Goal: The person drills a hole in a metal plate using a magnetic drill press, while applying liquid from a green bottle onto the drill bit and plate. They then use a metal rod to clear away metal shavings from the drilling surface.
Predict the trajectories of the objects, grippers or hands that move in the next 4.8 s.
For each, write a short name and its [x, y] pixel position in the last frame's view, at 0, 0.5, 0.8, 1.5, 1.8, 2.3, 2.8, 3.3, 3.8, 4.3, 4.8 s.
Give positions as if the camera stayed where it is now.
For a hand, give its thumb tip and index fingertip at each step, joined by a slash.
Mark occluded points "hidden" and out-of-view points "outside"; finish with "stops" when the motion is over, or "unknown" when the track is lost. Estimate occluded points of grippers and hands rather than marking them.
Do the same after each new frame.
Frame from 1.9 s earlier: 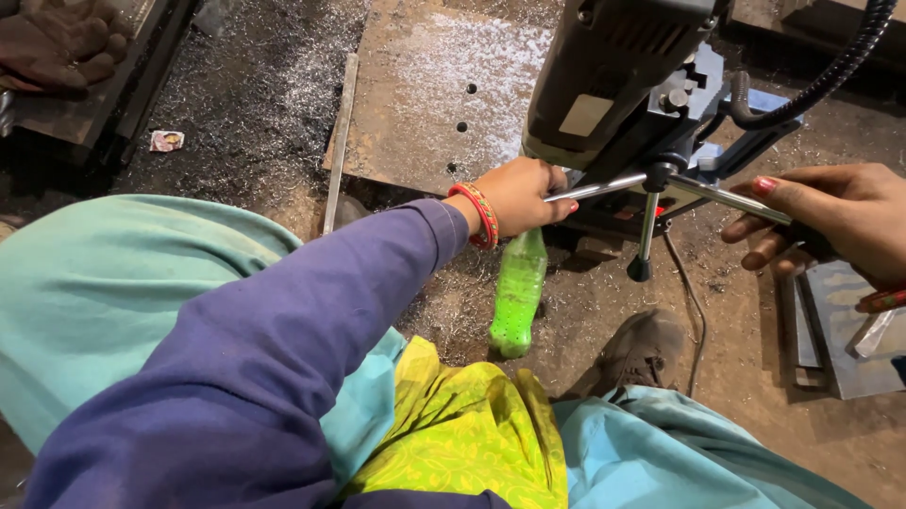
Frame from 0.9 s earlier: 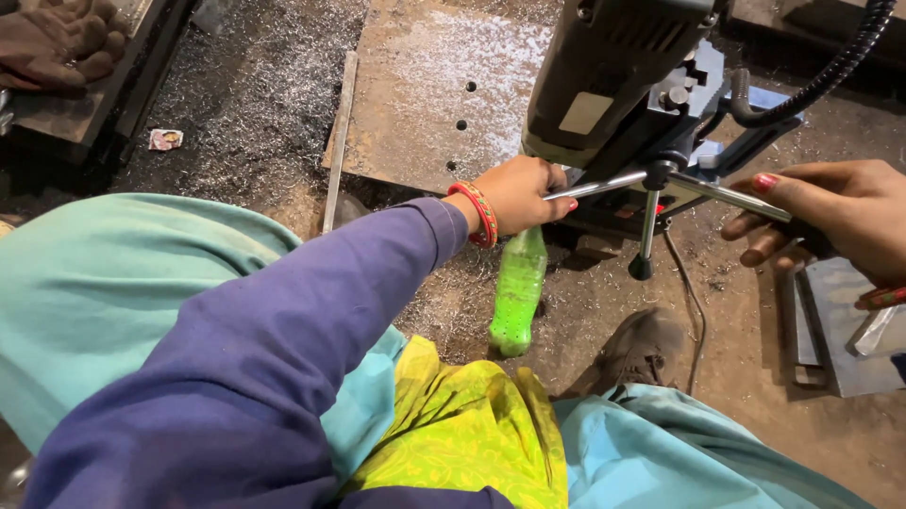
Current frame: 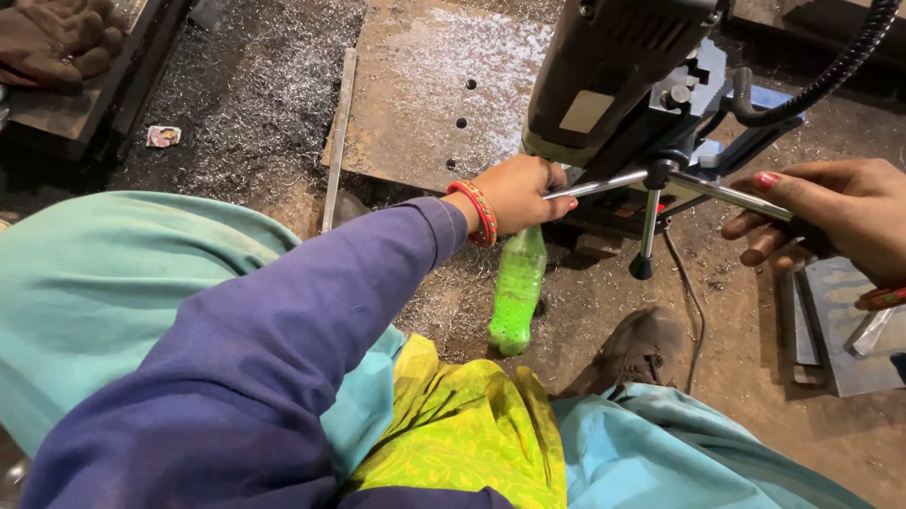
right hand: [776, 179]/[748, 186] [775, 178]/[748, 189] [777, 178]/[749, 187] [777, 176]/[747, 185] [777, 176]/[747, 185] [776, 175]/[748, 184] [771, 172]/[746, 183] [770, 171]/[745, 182] [767, 171]/[745, 182] [776, 149]/[744, 166] [845, 148]/[778, 180]

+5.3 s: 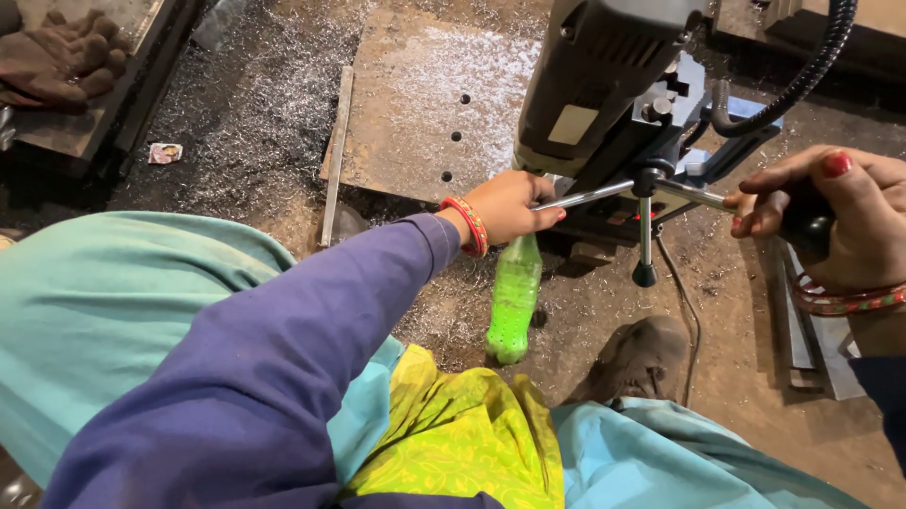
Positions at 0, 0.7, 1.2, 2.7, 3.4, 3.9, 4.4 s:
left hand: [562, 217]/[549, 214] [561, 217]/[547, 214] [560, 218]/[546, 217] [490, 172]/[466, 119] stops
right hand: [830, 161]/[766, 193] [825, 158]/[762, 193] [797, 150]/[745, 186] [773, 146]/[734, 179] [755, 184]/[715, 218] [659, 233]/[634, 269] [660, 229]/[653, 276]

